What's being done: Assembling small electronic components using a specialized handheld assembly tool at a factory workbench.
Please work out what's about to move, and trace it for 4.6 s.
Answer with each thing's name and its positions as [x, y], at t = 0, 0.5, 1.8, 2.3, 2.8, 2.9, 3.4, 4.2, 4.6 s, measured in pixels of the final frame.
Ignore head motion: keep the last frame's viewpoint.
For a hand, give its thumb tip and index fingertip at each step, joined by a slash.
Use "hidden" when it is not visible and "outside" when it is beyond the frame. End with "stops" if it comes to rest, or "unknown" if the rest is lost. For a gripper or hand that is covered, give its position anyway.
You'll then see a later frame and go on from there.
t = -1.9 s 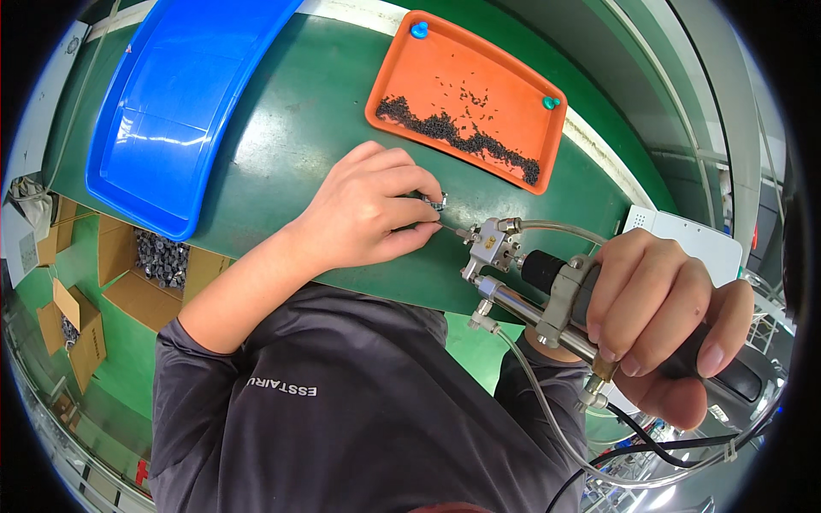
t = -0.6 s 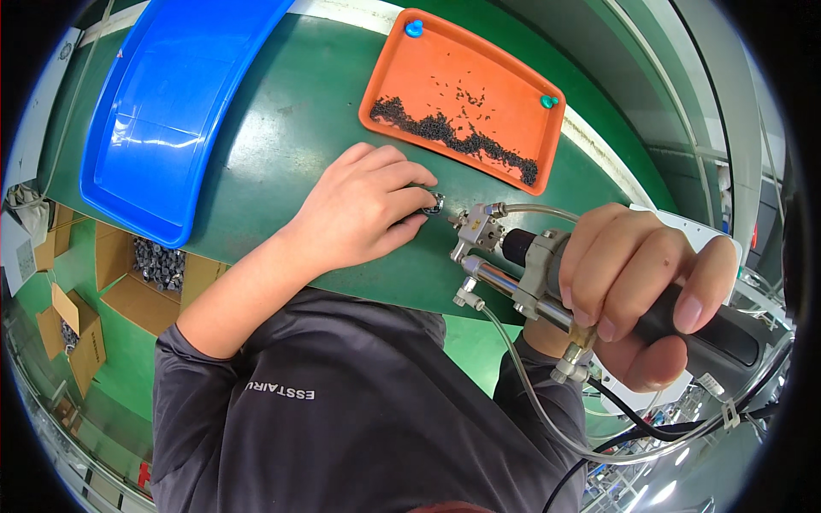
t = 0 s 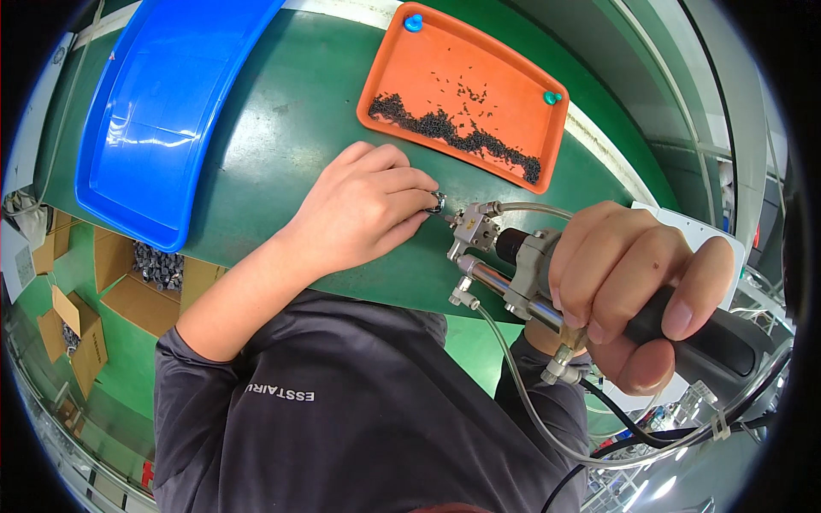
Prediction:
handheld auto-feed power screwdriver: [584, 280] [566, 278] [702, 339] [710, 286] [718, 286] [714, 296] [719, 356] [656, 318] [635, 310]
small black and silver component: [434, 201] [436, 202] [149, 30] [127, 57] stops
small black and silver component: hidden hidden hidden hidden hidden outside [340, 134] [445, 208] [460, 220]
left hand: [416, 215]/[424, 201] [418, 216]/[427, 199] [152, 61]/[143, 32] outside outside outside [329, 181]/[340, 149] [429, 220]/[447, 196] [443, 231]/[455, 219]
right hand: [638, 392]/[680, 319] [628, 403]/[664, 323] [705, 354]/[729, 307] [721, 336]/[732, 275] [730, 327]/[728, 268] [726, 339]/[727, 276] [725, 410]/[746, 326] [690, 402]/[698, 327] [667, 410]/[684, 337]

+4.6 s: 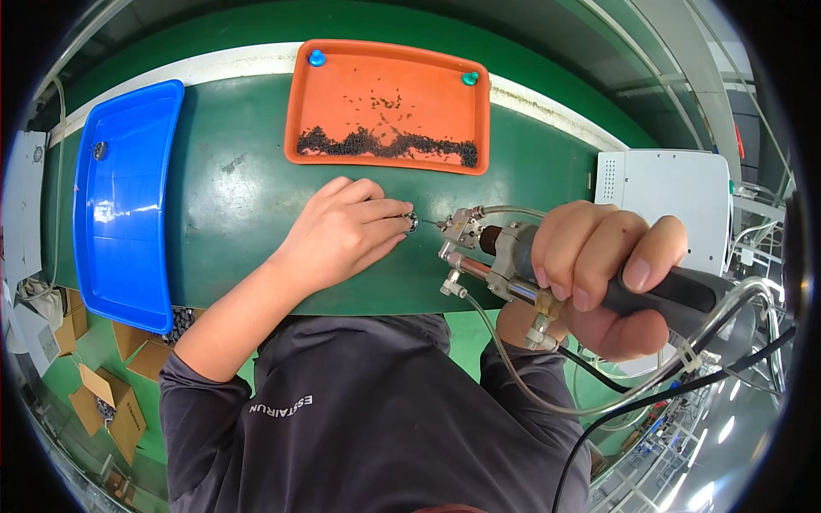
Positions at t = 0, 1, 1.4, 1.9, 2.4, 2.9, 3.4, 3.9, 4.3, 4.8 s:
handheld auto-feed power screwdriver: [558, 259] [540, 261] [503, 236] [578, 268] [551, 276] [525, 278] [509, 281] [595, 313] [599, 294] [592, 273]
small black and silver component: [407, 222] [411, 227] [407, 224] [409, 224] [410, 224] [410, 224] [410, 223] [383, 216] [115, 151] [105, 149]
right hand: [639, 367]/[637, 274] [645, 383]/[634, 288] [626, 300]/[592, 241] [698, 350]/[682, 276] [669, 371]/[654, 286] [637, 389]/[618, 307] [593, 420]/[591, 324] [677, 382]/[676, 323] [658, 353]/[663, 288] [660, 320]/[656, 295]

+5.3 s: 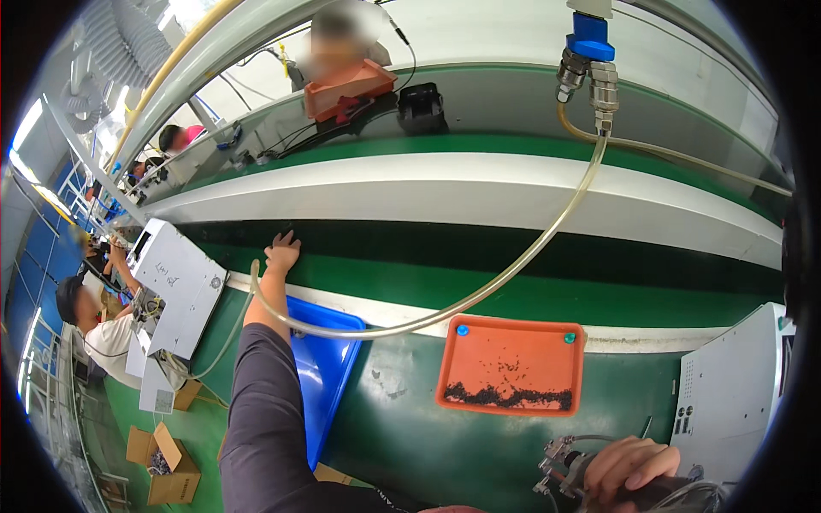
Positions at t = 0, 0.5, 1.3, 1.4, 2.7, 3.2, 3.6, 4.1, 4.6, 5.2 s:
handheld auto-feed power screwdriver: [609, 485] [590, 483] [597, 500] [589, 494] [569, 488] [561, 460] [581, 512] [587, 488] [573, 508] [607, 496]
small black and silver component: hidden hidden [493, 446] [493, 444] [509, 456] [508, 452] [508, 457] [511, 454] [518, 468] [510, 456]
left hand: [301, 242]/[294, 230] [295, 239]/[293, 228] [488, 476]/[505, 448] [489, 475]/[506, 446] [498, 465]/[505, 456] [497, 462]/[503, 455] [501, 465]/[506, 457] [501, 463]/[508, 453] [510, 476]/[514, 466] [505, 469]/[509, 462]
right hand: outside/[632, 482] outside/[621, 508] outside/[658, 491] outside/[655, 484] outside/[616, 493] [572, 468]/[580, 448] outside/[628, 511] outside/[638, 488] outside outside/[652, 488]

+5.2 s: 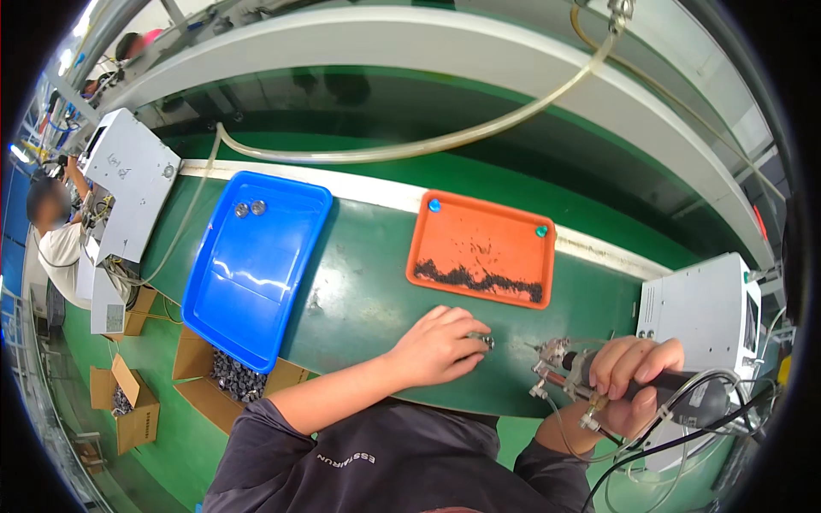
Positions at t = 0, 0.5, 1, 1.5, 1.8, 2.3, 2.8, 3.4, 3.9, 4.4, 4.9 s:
handheld auto-feed power screwdriver: [609, 373] [603, 365] [563, 369] [556, 370] [547, 363] [610, 404] [617, 420] [617, 381] [616, 343] [616, 337] [593, 341]
small black and silver component: [485, 341] [485, 339] [485, 342] [486, 344] [486, 341] [472, 335] [269, 213] [275, 208] stops
small black and silver component: hidden hidden hidden hidden hidden hidden hidden [275, 120] [451, 317] [491, 335] [495, 331]
left hand: [477, 359]/[483, 351] [474, 351]/[476, 343] [473, 353]/[481, 342] [474, 354]/[480, 343] [473, 352]/[480, 341] [464, 347]/[466, 338] [280, 204]/[276, 201] [280, 125]/[270, 110] [452, 326]/[450, 300] [483, 349]/[492, 328] [485, 342]/[491, 332]
right hand: [647, 404]/[651, 371] [669, 396]/[667, 360] [628, 420]/[620, 375] [613, 430]/[605, 380] [600, 427]/[596, 378] [662, 414]/[658, 380] [658, 424]/[660, 389] [619, 417]/[641, 377] [666, 399]/[673, 341] [635, 395]/[660, 342] [604, 410]/[633, 355]

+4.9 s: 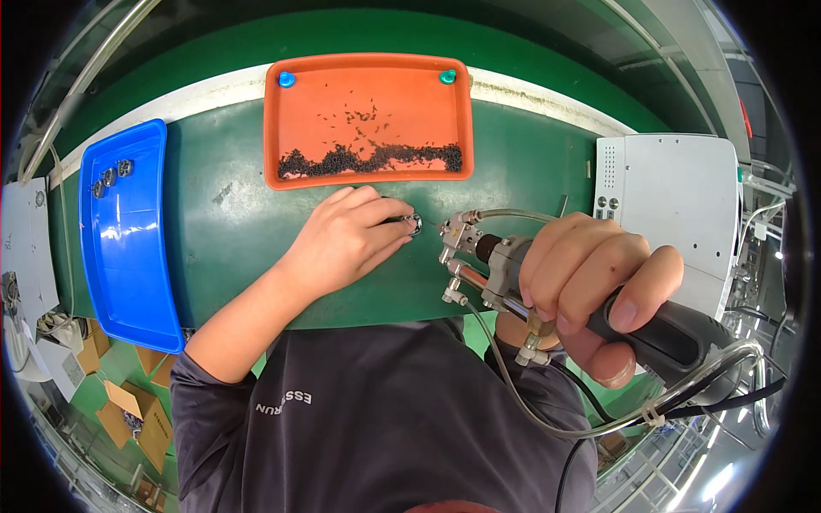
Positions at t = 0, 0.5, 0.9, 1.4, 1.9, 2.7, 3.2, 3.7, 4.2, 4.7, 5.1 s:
handheld auto-feed power screwdriver: [557, 278] [548, 282] [535, 271] [580, 302] [559, 292] [561, 291] [569, 283] [534, 293] [515, 285] [621, 339] [605, 305]
small black and silver component: [412, 224] [414, 226] [416, 224] [406, 226] [418, 223] [416, 219] [414, 223] [415, 226] [417, 220] [312, 190] [124, 163]
left hand: [402, 241]/[407, 227] [404, 242]/[409, 230] [405, 242]/[408, 231] [401, 243]/[404, 235] [407, 239]/[409, 227] [404, 245]/[405, 229] [402, 238]/[406, 225] [404, 240]/[408, 224] [405, 235]/[408, 221] [301, 210]/[298, 207] [135, 154]/[125, 148]
right hand: [575, 393]/[627, 321] [610, 398]/[628, 322] [595, 392]/[609, 311] [657, 411]/[668, 335] [645, 409]/[658, 320] [640, 416]/[647, 332] [669, 396]/[662, 320] [629, 417]/[626, 334] [604, 431]/[598, 338] [670, 402]/[695, 341] [646, 378]/[656, 310]

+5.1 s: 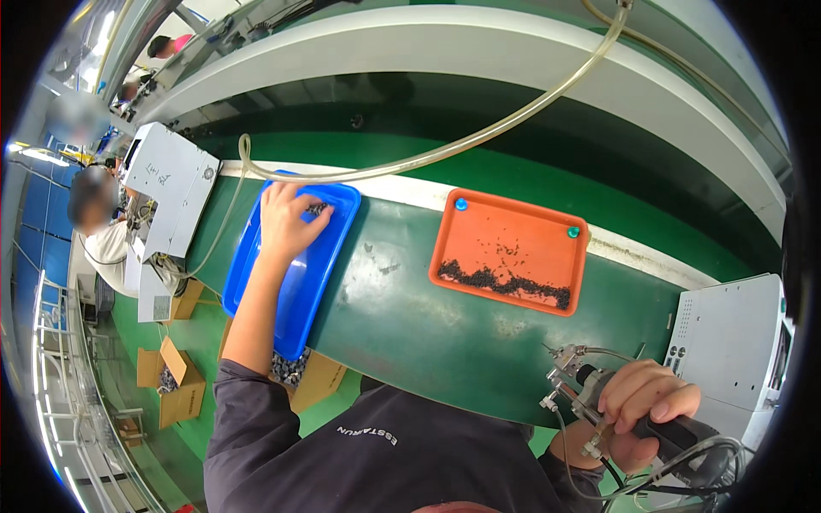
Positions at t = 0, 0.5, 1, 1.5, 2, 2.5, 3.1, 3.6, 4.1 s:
handheld auto-feed power screwdriver: [622, 403] [627, 414] [620, 391] [618, 387] [610, 381] [607, 379] [605, 379] [604, 379] [603, 386]
small black and silver component: [358, 122] [361, 123] [491, 335] [503, 347] [505, 350] [506, 354] [507, 353] [503, 354] [507, 348]
left hand: [322, 205]/[315, 197] [367, 130]/[366, 111] [490, 342]/[499, 315] [492, 358]/[504, 341] [500, 359]/[511, 338] [505, 352]/[505, 344] [503, 354]/[504, 346] [498, 355]/[501, 346] [494, 360]/[498, 353]
right hand: [641, 461]/[660, 412] [622, 458]/[654, 415] [626, 466]/[662, 401] [626, 474]/[659, 404] [640, 463]/[653, 400] [637, 463]/[652, 398] unknown

